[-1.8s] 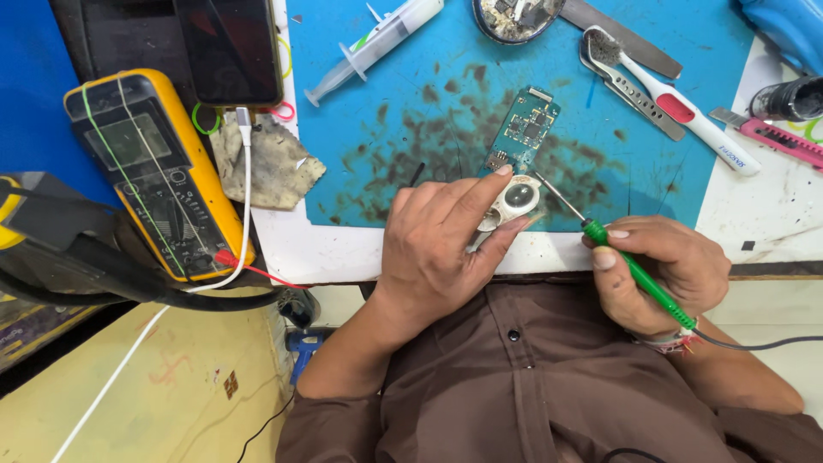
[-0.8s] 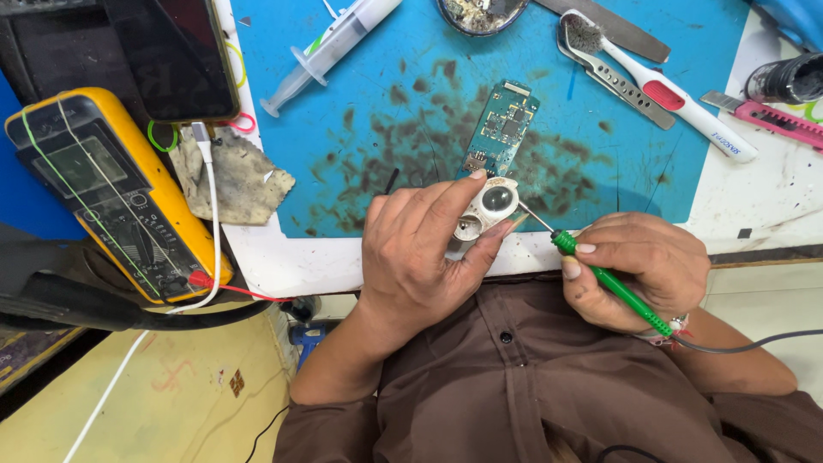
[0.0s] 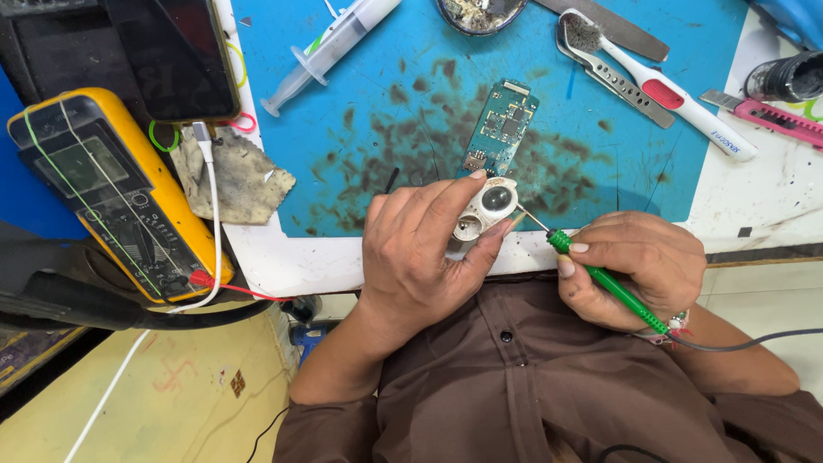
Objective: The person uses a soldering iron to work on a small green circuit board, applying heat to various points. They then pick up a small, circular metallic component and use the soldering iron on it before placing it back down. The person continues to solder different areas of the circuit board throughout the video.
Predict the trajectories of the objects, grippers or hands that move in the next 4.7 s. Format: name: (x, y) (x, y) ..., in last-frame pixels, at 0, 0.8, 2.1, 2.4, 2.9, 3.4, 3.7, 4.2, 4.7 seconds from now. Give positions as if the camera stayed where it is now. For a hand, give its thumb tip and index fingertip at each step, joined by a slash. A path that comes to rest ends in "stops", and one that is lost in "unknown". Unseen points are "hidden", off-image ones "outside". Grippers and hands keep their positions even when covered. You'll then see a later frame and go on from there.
silver-white magnifying loupe: (486, 208) (486, 207) (488, 204) (490, 204) (489, 205) (490, 204) (488, 211) (433, 201) (439, 212)
left hand: (505, 225)/(478, 175) (503, 223)/(478, 173) (506, 223)/(479, 168) (504, 223)/(481, 169) (505, 225)/(482, 170) (506, 222)/(484, 170) (506, 229)/(480, 176) (458, 207)/(421, 167) (466, 222)/(431, 172)

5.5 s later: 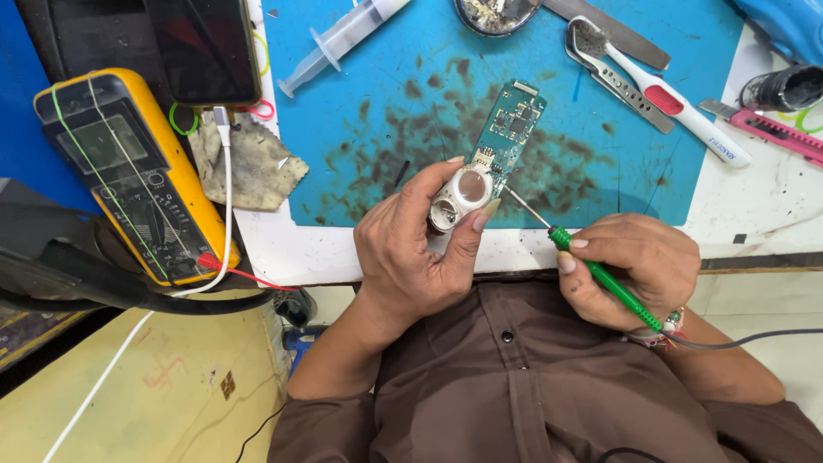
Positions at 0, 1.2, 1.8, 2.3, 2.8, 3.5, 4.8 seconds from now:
green-handled soldering iron: (588, 262) (591, 262) (588, 258) (616, 242) (614, 212) (608, 212) (604, 217)
silver-white magnifying loupe: (460, 197) (458, 201) (440, 197) (435, 188) (487, 177) (486, 181) (397, 135)
left hand: (488, 207)/(456, 161) (484, 211)/(453, 161) (473, 214)/(435, 166) (470, 205)/(434, 153) (505, 187)/(478, 140) (503, 188)/(480, 141) (440, 167)/(397, 125)
right hand: (563, 251)/(583, 242) (570, 252)/(590, 242) (568, 253)/(586, 238) (606, 239)/(615, 222) (594, 206)/(608, 195) (587, 209)/(597, 195) (590, 207)/(601, 201)

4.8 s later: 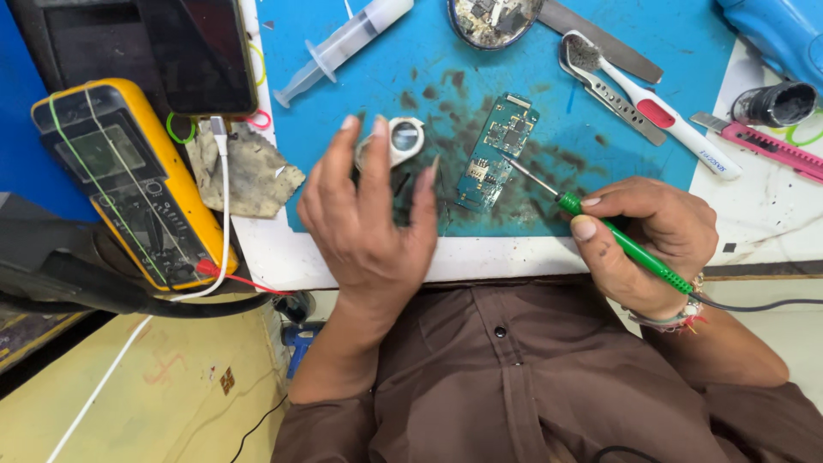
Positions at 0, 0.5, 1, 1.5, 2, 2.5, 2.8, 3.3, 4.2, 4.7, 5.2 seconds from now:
green-handled soldering iron: (599, 224) (595, 241) (586, 242) stops
small green circuit board: (496, 152) (502, 164) stops
left hand: (434, 176)/(389, 135) (488, 219)/(476, 163) (480, 218)/(486, 180) (483, 215)/(486, 177) (483, 215)/(488, 172) stops
right hand: (585, 214)/(596, 207) (580, 236)/(595, 219) (567, 234)/(588, 224) stops

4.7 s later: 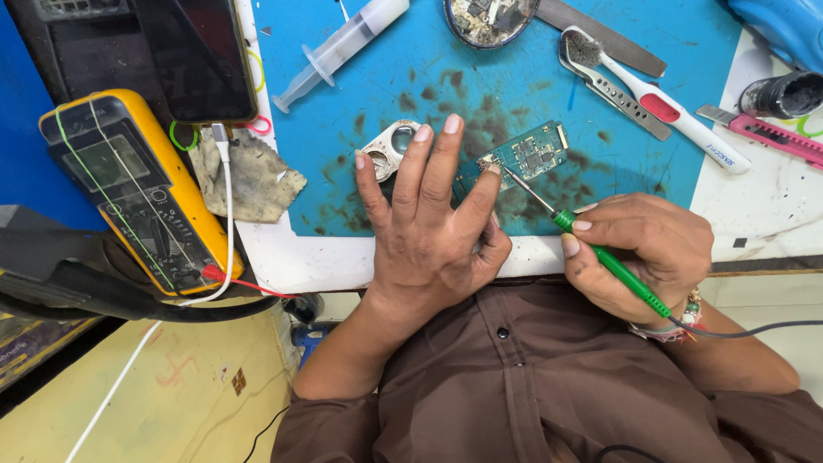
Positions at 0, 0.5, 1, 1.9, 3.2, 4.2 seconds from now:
right hand: (565, 235)/(586, 223) (571, 234)/(591, 222) (563, 235)/(583, 224) (567, 236)/(591, 224) (556, 237)/(579, 226) (583, 227)/(603, 212)

